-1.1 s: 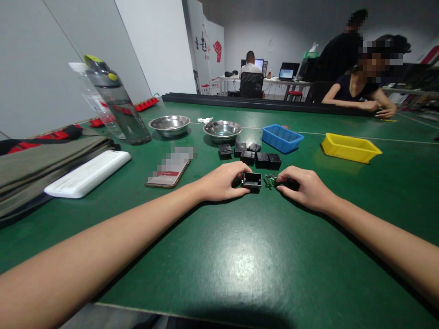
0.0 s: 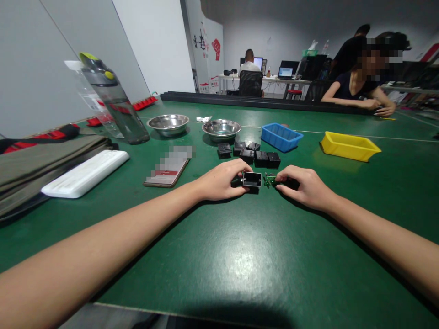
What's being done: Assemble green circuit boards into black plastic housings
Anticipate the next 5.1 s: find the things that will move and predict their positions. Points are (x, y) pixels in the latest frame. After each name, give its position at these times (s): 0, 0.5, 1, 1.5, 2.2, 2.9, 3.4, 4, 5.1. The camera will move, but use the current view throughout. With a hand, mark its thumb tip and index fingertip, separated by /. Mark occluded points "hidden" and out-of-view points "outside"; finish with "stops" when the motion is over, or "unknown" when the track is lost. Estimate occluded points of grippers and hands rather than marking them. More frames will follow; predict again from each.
flat black plastic lid: (290, 183) (296, 179) (293, 168) (293, 165) (292, 165) (294, 159) (295, 162) (296, 164) (300, 167)
right hand: (278, 186)/(277, 185) (297, 183)/(288, 178) (290, 172)/(286, 168) (290, 171)/(291, 161) (288, 172)/(289, 163) (294, 161)/(298, 176) (295, 160)/(295, 170) (297, 169)/(291, 162) (296, 172)/(291, 162)

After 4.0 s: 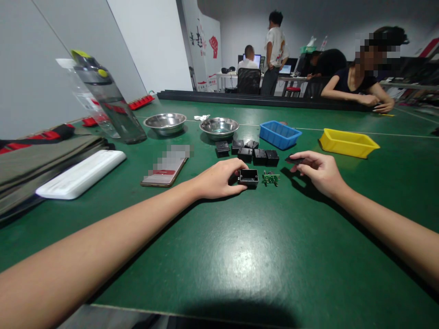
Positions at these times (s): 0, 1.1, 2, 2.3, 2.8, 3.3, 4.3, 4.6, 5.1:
black plastic housing marked SPD: (248, 177) (248, 178) (248, 177) (249, 177) (248, 177) (248, 176) (248, 172) (245, 169) (241, 166)
flat black plastic lid: (294, 161) (298, 164) (295, 175) (293, 182) stops
left hand: (245, 188)/(247, 176) (245, 187)/(247, 176) (245, 187)/(248, 176) (245, 187)/(247, 175) (245, 187)/(247, 176) (243, 186)/(248, 175) (245, 183)/(245, 170) (243, 179)/(238, 166) (245, 178)/(238, 166)
right hand: (295, 167)/(289, 160) (295, 169)/(289, 160) (287, 178)/(284, 180) (287, 179)/(283, 180) (287, 178)/(284, 181) (287, 175)/(281, 172) (280, 182)/(276, 184) stops

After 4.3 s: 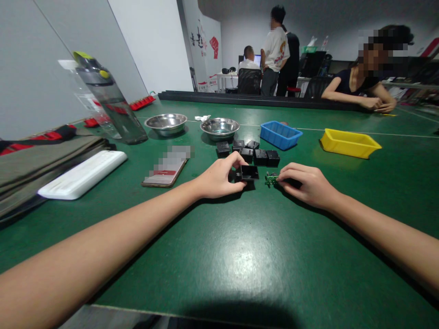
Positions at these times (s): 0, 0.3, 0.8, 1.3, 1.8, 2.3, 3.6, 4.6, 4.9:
black plastic housing marked SPD: (249, 173) (246, 169) (242, 166) (245, 170) (245, 172) (245, 173) (239, 169) (236, 165) (242, 169)
left hand: (245, 184)/(246, 170) (244, 180)/(239, 167) (246, 179)/(239, 167) (245, 180)/(242, 169) (244, 180)/(242, 170) (244, 181)/(242, 171) (242, 178)/(232, 170) (236, 174)/(223, 155) (240, 178)/(243, 159)

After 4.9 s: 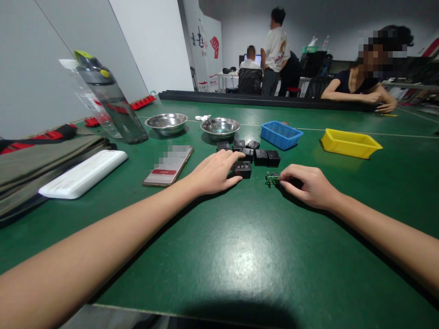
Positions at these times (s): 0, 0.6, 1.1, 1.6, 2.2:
flat black plastic lid: (295, 183) (295, 179) (298, 178) (293, 167) (292, 167)
left hand: (240, 178)/(243, 159) (237, 180)/(240, 168) stops
right hand: (281, 182)/(281, 184) (298, 178)/(291, 177) (299, 183)/(291, 180) (294, 169)/(295, 171) (295, 171)/(296, 179)

